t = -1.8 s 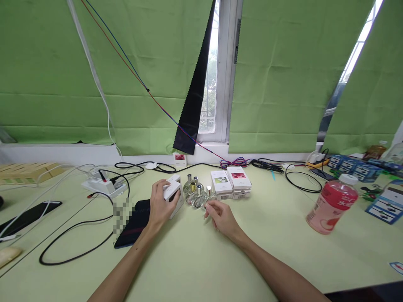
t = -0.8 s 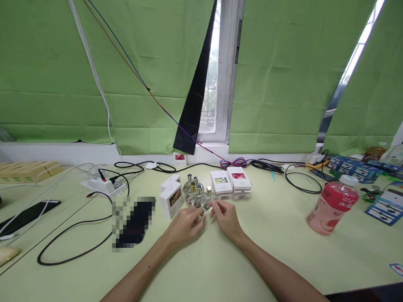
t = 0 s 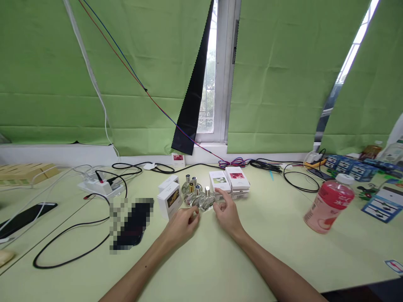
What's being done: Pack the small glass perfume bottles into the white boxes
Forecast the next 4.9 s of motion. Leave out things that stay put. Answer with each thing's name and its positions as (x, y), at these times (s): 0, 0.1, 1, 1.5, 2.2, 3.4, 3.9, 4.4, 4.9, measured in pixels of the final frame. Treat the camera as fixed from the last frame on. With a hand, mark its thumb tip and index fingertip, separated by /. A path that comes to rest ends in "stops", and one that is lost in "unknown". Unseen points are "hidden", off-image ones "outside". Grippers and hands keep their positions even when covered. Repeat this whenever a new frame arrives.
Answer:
gold-capped glass perfume bottle: (190, 195) (190, 195) (190, 195) (190, 195) (190, 195) (190, 196) (190, 196) (189, 199) (188, 205)
left hand: (198, 216)/(199, 220) (198, 215)/(199, 218) (198, 212)/(198, 207) (197, 211)/(198, 205) (198, 211)/(197, 204) (190, 205)/(191, 194) (188, 203)/(188, 192) (191, 205)/(188, 190) (190, 209)/(187, 190)
right hand: (215, 204)/(214, 189) (214, 206)/(213, 189) (213, 209)/(210, 190) (214, 210)/(209, 191) (213, 209)/(209, 193) (210, 208)/(210, 193) (209, 211)/(210, 194) (209, 213)/(209, 204) (208, 216)/(202, 209)

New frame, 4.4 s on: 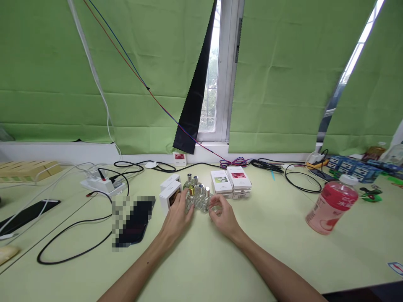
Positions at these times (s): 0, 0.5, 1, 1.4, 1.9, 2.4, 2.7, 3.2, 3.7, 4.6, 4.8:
gold-capped glass perfume bottle: (191, 198) (189, 204) (189, 206) (192, 209) (196, 211) (201, 205) (204, 205) (204, 205) (208, 203) hidden hidden
white box with red picture: (239, 178) (239, 178) (239, 178) (239, 178) (239, 178) (238, 178) (237, 178) (238, 178) (232, 177) (203, 204) (202, 207)
silver-capped glass perfume bottle: (206, 200) (206, 198) (205, 198) (206, 195) (207, 189) stops
left hand: (192, 203)/(189, 188) (191, 208)/(189, 189) (193, 208)/(189, 196) (196, 212)/(194, 197) (201, 216)/(200, 200) (202, 212)/(203, 193) (199, 209)/(199, 191) (199, 209)/(199, 191) (200, 209)/(200, 195) (195, 218)/(200, 200) (196, 221)/(202, 201)
right hand: (211, 212)/(211, 203) (210, 215)/(203, 208) (208, 217)/(203, 206) (207, 217)/(204, 202) (210, 208)/(209, 196) (236, 184)/(245, 176) (233, 183)/(246, 174) (234, 183)/(244, 175) (230, 186)/(241, 175) (204, 221)/(212, 193) (205, 223)/(210, 195)

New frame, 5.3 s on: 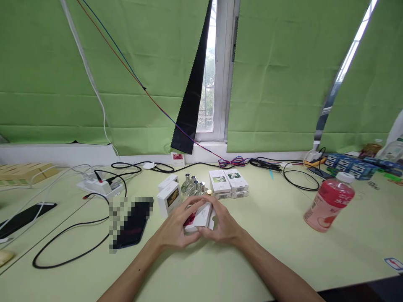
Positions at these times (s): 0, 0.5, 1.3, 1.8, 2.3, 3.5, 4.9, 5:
gold-capped glass perfume bottle: (208, 196) (208, 196) (208, 196) (208, 196) (208, 196) (214, 201) stops
white box with red picture: (198, 216) (199, 217) (197, 216) (196, 214) (194, 210) (194, 209) (197, 221) (197, 221)
left hand: (198, 228)/(208, 201) (198, 228)/(210, 201) (201, 225)/(203, 204) (201, 222)/(198, 209) (199, 216)/(196, 205) (200, 213)/(193, 201) (201, 230)/(202, 212) (202, 229)/(202, 212)
right hand: (200, 229)/(201, 198) (201, 227)/(201, 197) (202, 225)/(203, 196) (203, 222)/(203, 197) (216, 199)/(214, 192) (210, 206)/(212, 191) (213, 205)/(216, 193) (214, 205)/(217, 193)

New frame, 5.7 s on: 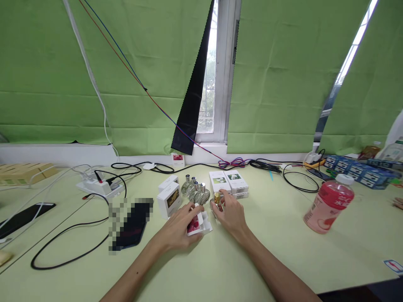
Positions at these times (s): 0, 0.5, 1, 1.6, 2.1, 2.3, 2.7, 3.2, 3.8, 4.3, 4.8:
gold-capped glass perfume bottle: (219, 202) (218, 202) (215, 206) (213, 210) (211, 211) stops
left hand: (199, 234)/(203, 215) (200, 235)/(203, 221) (203, 230)/(202, 217) (205, 228)/(205, 210) (205, 227)/(205, 210) (205, 227)/(205, 210) stops
right hand: (215, 202)/(218, 192) (217, 201)/(218, 191) (217, 198)/(220, 191) (215, 199)/(221, 197) (213, 200)/(219, 200) (211, 201)/(218, 201) (210, 202)/(217, 202) (209, 203)/(217, 203) (207, 205)/(215, 203) stops

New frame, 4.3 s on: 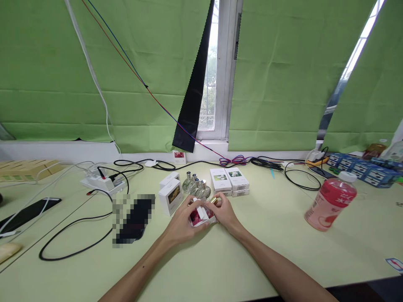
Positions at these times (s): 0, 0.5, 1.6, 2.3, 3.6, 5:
right hand: (206, 202)/(214, 200) (206, 202)/(213, 202) (209, 196)/(215, 202) (211, 194)/(215, 204) (206, 199)/(211, 208) (204, 203)/(209, 211)

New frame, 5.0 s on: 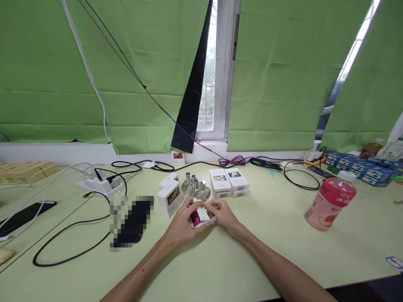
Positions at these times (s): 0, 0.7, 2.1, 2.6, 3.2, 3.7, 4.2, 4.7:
left hand: (209, 221)/(206, 209) (208, 221)/(206, 209) (207, 221)/(206, 207) (208, 221)/(205, 204) (206, 218)/(199, 202) (203, 216)/(196, 204) (196, 206)/(196, 204) (203, 212)/(201, 198)
right hand: (204, 204)/(209, 212) (203, 206)/(207, 215) (204, 204)/(206, 204) (210, 203)/(211, 199) (214, 198)/(211, 192) stops

